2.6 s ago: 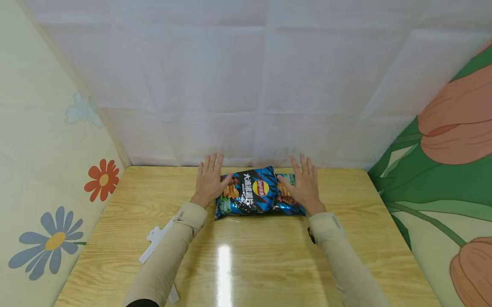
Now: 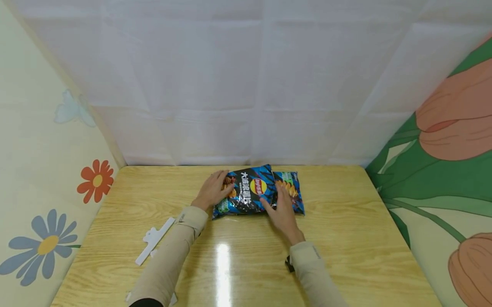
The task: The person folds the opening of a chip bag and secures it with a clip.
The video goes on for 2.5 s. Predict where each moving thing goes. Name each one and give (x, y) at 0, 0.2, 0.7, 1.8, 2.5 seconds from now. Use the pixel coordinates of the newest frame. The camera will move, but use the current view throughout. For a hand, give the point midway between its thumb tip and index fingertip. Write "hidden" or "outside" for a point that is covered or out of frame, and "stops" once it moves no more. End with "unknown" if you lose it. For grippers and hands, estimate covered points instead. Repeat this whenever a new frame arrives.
blue and black Lay's chip bag: (245, 191) (245, 191) (245, 191) (242, 196) (241, 201)
left hand: (238, 178) (238, 178) (236, 177) (229, 182) (227, 187)

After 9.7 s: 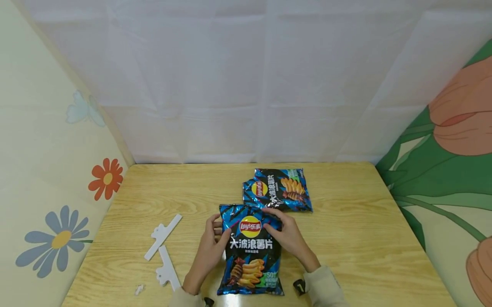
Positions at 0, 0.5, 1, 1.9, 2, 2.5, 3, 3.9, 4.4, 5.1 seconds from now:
left hand: (233, 222) (229, 210) (231, 207) (245, 211) (246, 211) (253, 211) (253, 212) (252, 217) (251, 218) (251, 214)
right hand: (270, 219) (268, 220) (267, 220) (265, 220) (265, 220) (265, 220) (271, 221) (273, 229) (274, 227) (269, 226)

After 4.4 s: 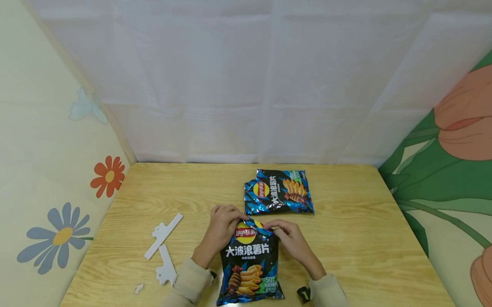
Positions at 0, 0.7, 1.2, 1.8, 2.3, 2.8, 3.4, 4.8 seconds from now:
left hand: (252, 219) (252, 215) (252, 218) (253, 220) (248, 218) (235, 217) (220, 222) (189, 249)
right hand: (275, 228) (271, 228) (270, 227) (264, 228) stops

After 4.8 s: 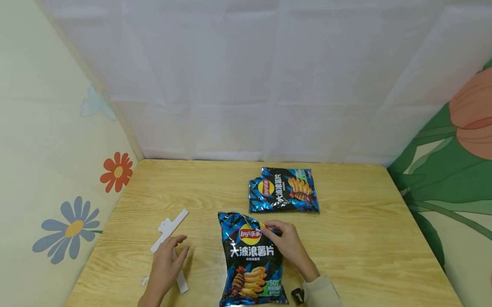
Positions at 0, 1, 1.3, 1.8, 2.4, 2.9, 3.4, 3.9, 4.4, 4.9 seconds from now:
white plastic bag clip: (178, 273) (178, 273) (178, 273) (178, 273) (174, 267) (176, 265) (178, 259) (180, 254) (182, 251) (190, 242)
left hand: (193, 245) (179, 256) (177, 259) (175, 263) (177, 260) (183, 252) (188, 250) (191, 250) (192, 248) (195, 239)

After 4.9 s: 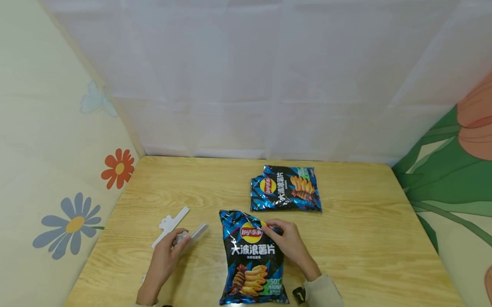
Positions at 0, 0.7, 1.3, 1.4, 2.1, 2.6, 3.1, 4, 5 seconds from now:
white plastic bag clip: (189, 240) (200, 224) (211, 215) (214, 213) (225, 210) (230, 212) (232, 216) (236, 224) (235, 222)
left hand: (195, 236) (206, 223) (218, 216) (220, 214) (231, 211) (237, 211) (241, 214) (249, 219) (248, 217)

